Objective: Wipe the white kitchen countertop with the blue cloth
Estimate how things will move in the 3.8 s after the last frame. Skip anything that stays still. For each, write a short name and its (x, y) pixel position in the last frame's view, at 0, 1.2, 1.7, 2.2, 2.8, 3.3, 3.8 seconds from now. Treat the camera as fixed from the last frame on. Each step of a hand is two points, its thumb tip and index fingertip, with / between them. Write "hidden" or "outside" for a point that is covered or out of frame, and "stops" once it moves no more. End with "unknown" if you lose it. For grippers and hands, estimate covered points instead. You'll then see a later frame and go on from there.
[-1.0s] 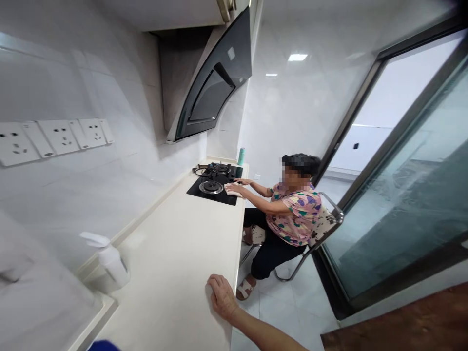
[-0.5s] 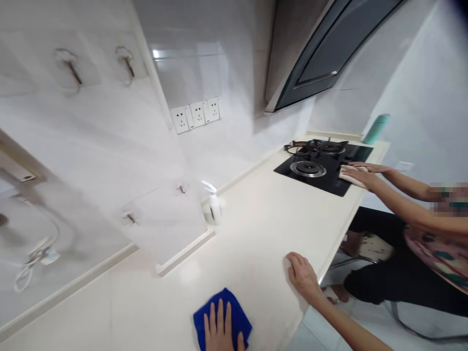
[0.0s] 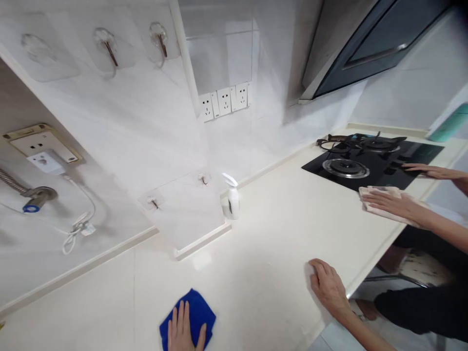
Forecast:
blue cloth: (188, 322) (160, 247) (159, 245) (167, 285) (251, 295) (250, 266) (232, 241)
left hand: (197, 325)/(186, 304) (167, 244)/(166, 236) (166, 241)/(167, 234) (173, 282)/(174, 271) (255, 299)/(254, 278) (254, 270)/(257, 255) (238, 240)/(236, 230)

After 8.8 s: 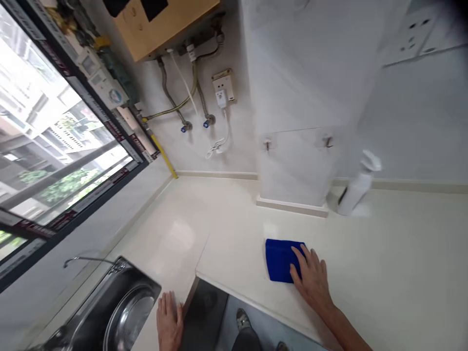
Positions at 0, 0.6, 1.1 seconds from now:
blue cloth: (286, 261) (289, 263) (234, 240)
left hand: (178, 305)/(172, 293) (183, 320)/(168, 305) (179, 340)/(174, 318)
right hand: (297, 269)/(296, 252) (278, 266)/(285, 250) (225, 243)/(231, 229)

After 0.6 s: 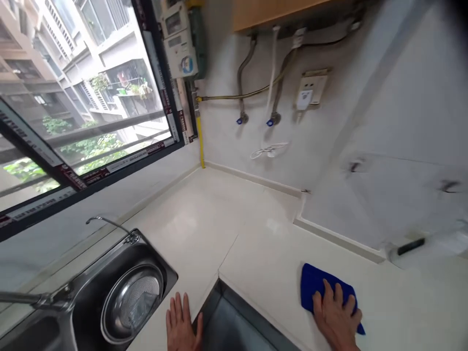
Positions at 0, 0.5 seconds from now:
blue cloth: (331, 296) (263, 249)
left hand: (197, 316)/(185, 295) (192, 337)/(190, 312)
right hand: (317, 295)/(326, 281) (253, 249)/(260, 237)

